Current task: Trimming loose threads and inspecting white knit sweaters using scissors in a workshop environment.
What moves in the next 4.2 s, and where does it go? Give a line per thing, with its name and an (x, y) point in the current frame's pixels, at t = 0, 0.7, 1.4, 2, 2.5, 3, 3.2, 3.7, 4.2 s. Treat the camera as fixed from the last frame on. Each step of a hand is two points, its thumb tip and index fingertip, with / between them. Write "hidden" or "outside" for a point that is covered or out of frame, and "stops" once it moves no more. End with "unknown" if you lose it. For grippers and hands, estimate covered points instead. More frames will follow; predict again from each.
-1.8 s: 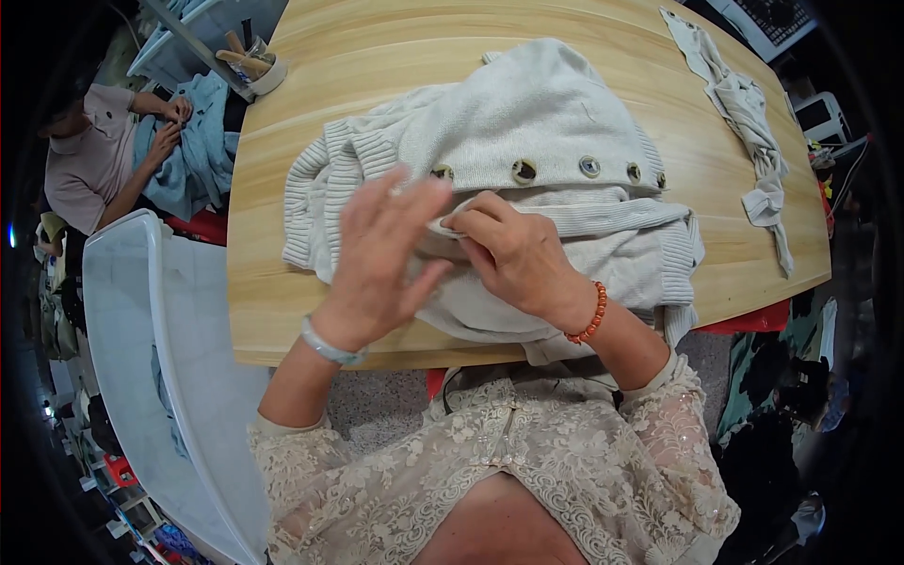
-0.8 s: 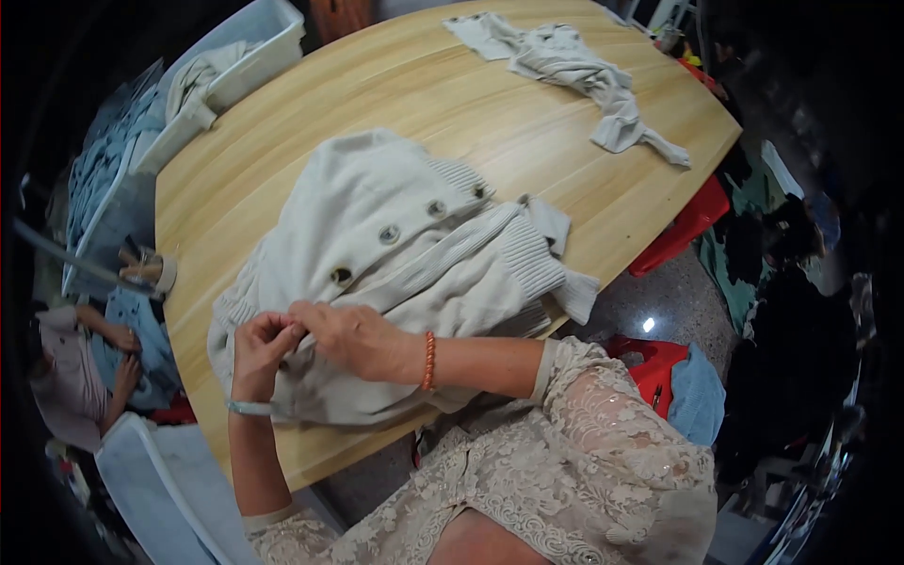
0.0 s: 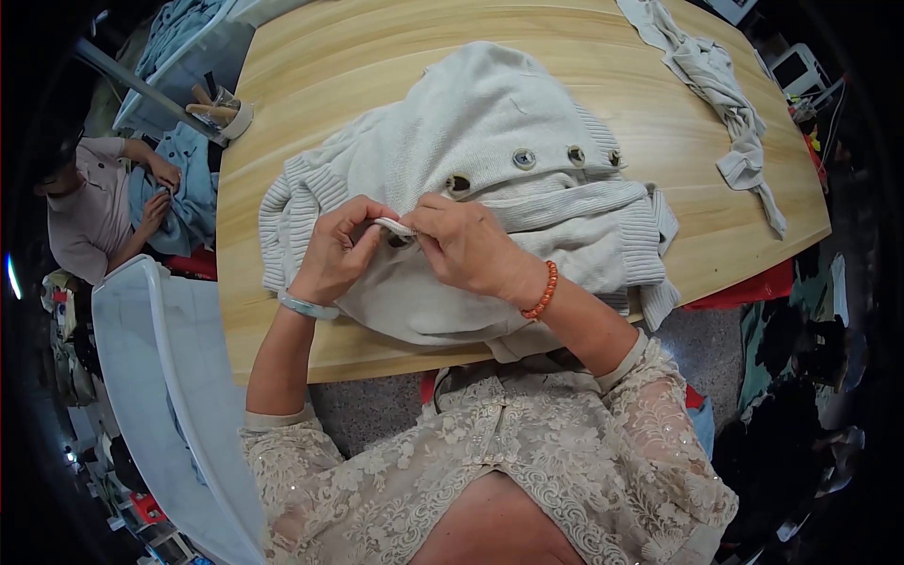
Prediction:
white knit cardigan with buttons: (466, 191) (480, 185) (469, 189) (472, 178) (493, 183) (506, 193) (493, 184) (473, 192) (481, 189)
left hand: (381, 230)/(391, 221) (449, 195)/(449, 181) (454, 184)/(451, 187) (448, 183)/(446, 187) (434, 181)/(435, 183) (434, 216)/(445, 201) (426, 213)/(442, 202) (439, 214)/(442, 214) (516, 171)/(516, 161)
right hand: (425, 238)/(417, 227) (461, 242)/(468, 229) (472, 193)/(491, 216) (456, 224)/(454, 212) (459, 219)/(460, 205) (449, 228)/(459, 203) (464, 224)/(459, 199) (493, 220)/(477, 206) (537, 200)/(533, 189)

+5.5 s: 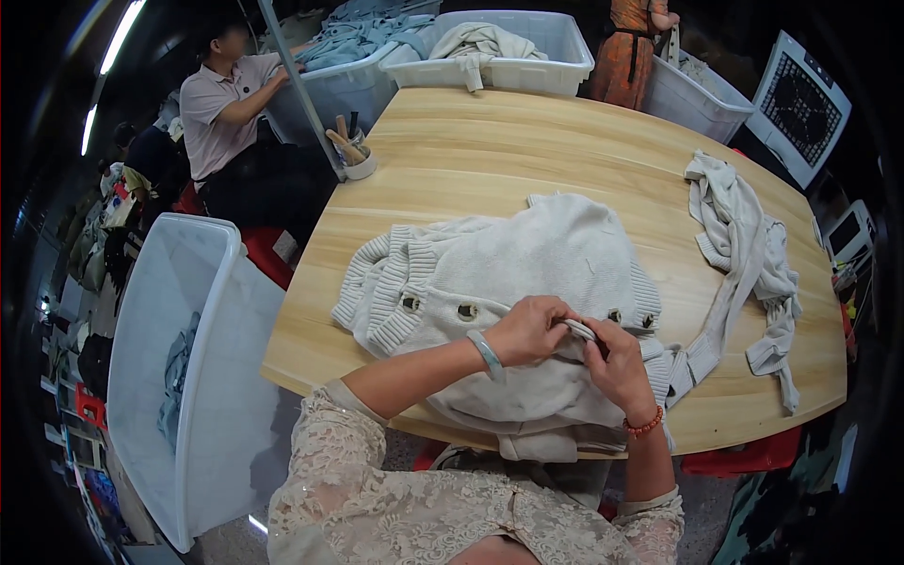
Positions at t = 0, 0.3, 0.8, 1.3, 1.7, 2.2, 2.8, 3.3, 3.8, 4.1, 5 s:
white knit cardigan with buttons: (511, 297) (517, 301) (553, 312) (549, 314) (564, 313) (562, 311) (528, 303) (527, 309) (556, 306) (539, 300) (520, 305)
left hand: (563, 329)/(573, 318) (560, 327)/(568, 329) (547, 322)/(539, 314) (598, 329)/(597, 321) (604, 323)/(601, 319) (590, 359)/(602, 338) (593, 339)/(600, 340) (594, 359)/(590, 352) (628, 350)/(634, 344) (629, 354)/(628, 348) (643, 365)/(646, 359)
right hand: (591, 341)/(584, 319) (593, 347)/(581, 330) (608, 357)/(610, 347) (606, 361)/(611, 350) (603, 350)/(620, 328) (600, 358)/(608, 339) (621, 362)/(612, 344) (621, 376)/(625, 364) (636, 387)/(643, 377) (637, 387)/(643, 376) (646, 371)/(653, 350)

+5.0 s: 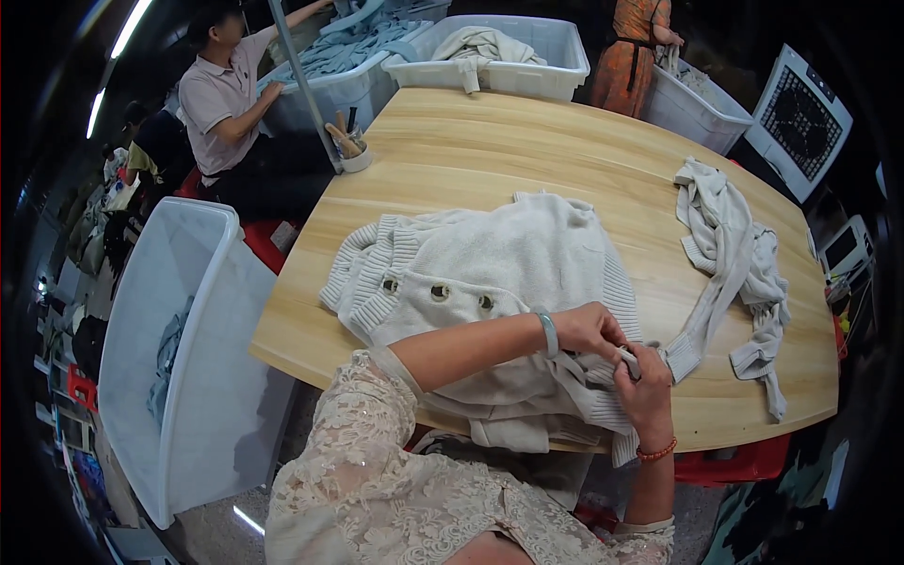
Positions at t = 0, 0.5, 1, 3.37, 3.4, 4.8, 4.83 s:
white knit cardigan with buttons: (497, 294) (495, 298) (504, 302) (697, 156) (687, 132) hidden hidden
white knit cardigan with buttons: hidden hidden hidden (557, 321) (557, 321) (493, 310) (496, 310)
left hand: (618, 358)/(622, 353) (607, 355)/(611, 348) (612, 354)/(615, 345) (669, 37)/(676, 47) outside/(627, 1) (375, 239)/(391, 228) (375, 239)/(393, 228)
right hand: (621, 364)/(629, 344) (628, 374)/(622, 352) (624, 365)/(623, 367) (756, 381)/(758, 361) (752, 377)/(754, 356) (667, 279)/(646, 253) (668, 280)/(645, 255)

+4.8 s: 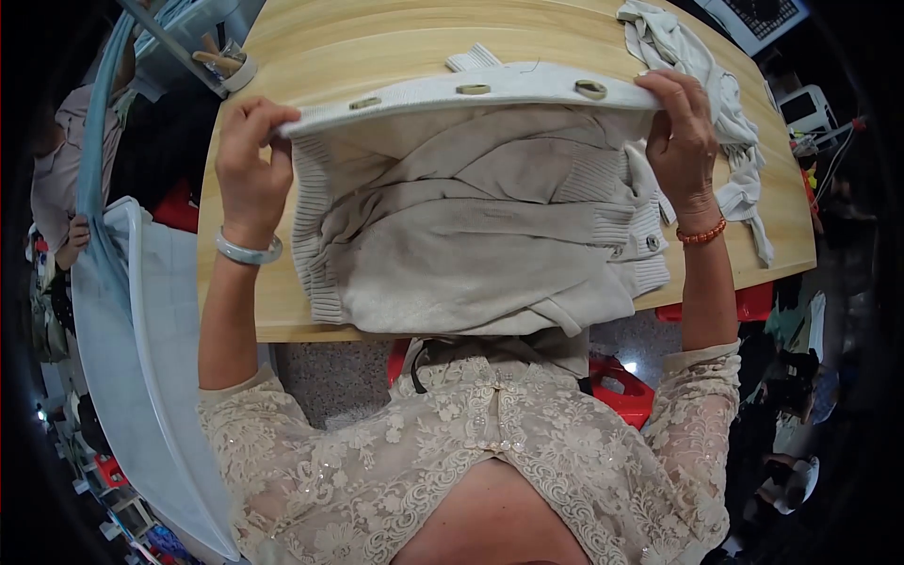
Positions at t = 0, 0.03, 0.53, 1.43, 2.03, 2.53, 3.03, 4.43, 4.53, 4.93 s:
white knit cardigan with buttons: (466, 177) (470, 176) (489, 201) (445, 215) (453, 203) (460, 207) (479, 196) (501, 189) (510, 191) (526, 201)
left hand: (281, 143)/(296, 120) (280, 142)/(299, 119) (332, 277)/(323, 250) (387, 233)/(379, 224) (367, 233)/(362, 231) (389, 210)/(389, 205) (388, 223)/(392, 216) (411, 197)/(411, 179) (414, 195)/(410, 179) (411, 186)/(411, 185)
right hand: (662, 112)/(636, 83) (664, 113)/(638, 85) (600, 251)/(601, 219) (478, 225)/(458, 187) (398, 237)/(392, 222) (406, 242)/(396, 223) (404, 256)/(393, 212) (433, 232)/(433, 220) (431, 231)/(433, 219) (426, 218)/(426, 202)

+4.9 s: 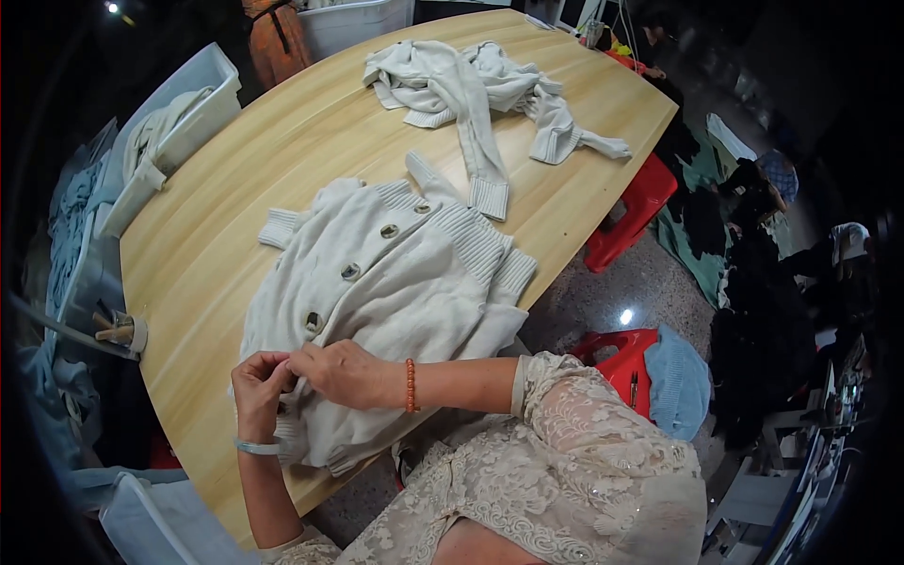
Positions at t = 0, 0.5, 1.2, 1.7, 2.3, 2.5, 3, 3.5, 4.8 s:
white knit cardigan with buttons: (370, 311) (349, 320) (334, 336) (348, 326) (358, 316) (356, 318) (351, 325) (361, 312) (373, 309)
left hand: (289, 360)/(290, 358) (301, 391)/(299, 368) (304, 386)/(302, 382) (325, 324)/(320, 312) (339, 361)/(332, 335) (328, 360)/(329, 343) (326, 353)/(325, 349) (359, 291)/(352, 279) (346, 311)/(356, 302)
right hand: (313, 375)/(303, 365) (325, 380)/(310, 364) (334, 374)/(328, 366) (358, 351)/(347, 344) (352, 352)/(335, 322) (355, 350)/(338, 333) (367, 341)/(361, 332) (386, 306)/(387, 297) (384, 320)/(379, 311)

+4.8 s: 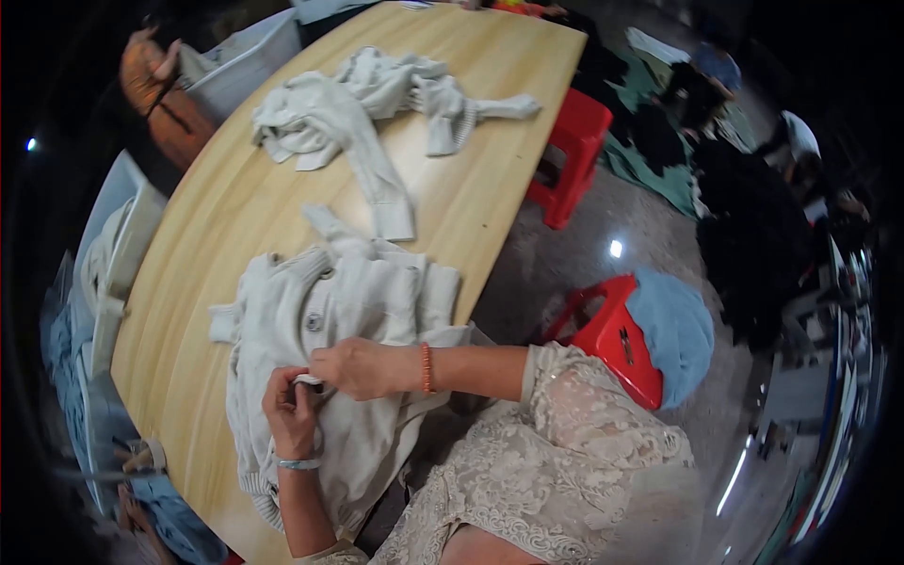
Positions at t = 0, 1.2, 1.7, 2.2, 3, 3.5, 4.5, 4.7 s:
white knit cardigan with buttons: (322, 374) (328, 371) (322, 373) (316, 372) (311, 382) (318, 385) (311, 385) (310, 390)
left hand: (301, 384)/(305, 373) (320, 330)/(319, 332) (325, 337)/(325, 332) (329, 353)/(336, 340) (352, 329)/(347, 311) (357, 323)/(345, 317) (363, 346)/(366, 333) (359, 342)/(364, 332)
right hand: (335, 381)/(328, 375) (345, 345)/(327, 316) (347, 354)/(335, 331) (366, 334)/(345, 328) (394, 341)/(386, 331) (389, 332)/(380, 323) (391, 337)/(371, 324) (393, 322)/(369, 321)

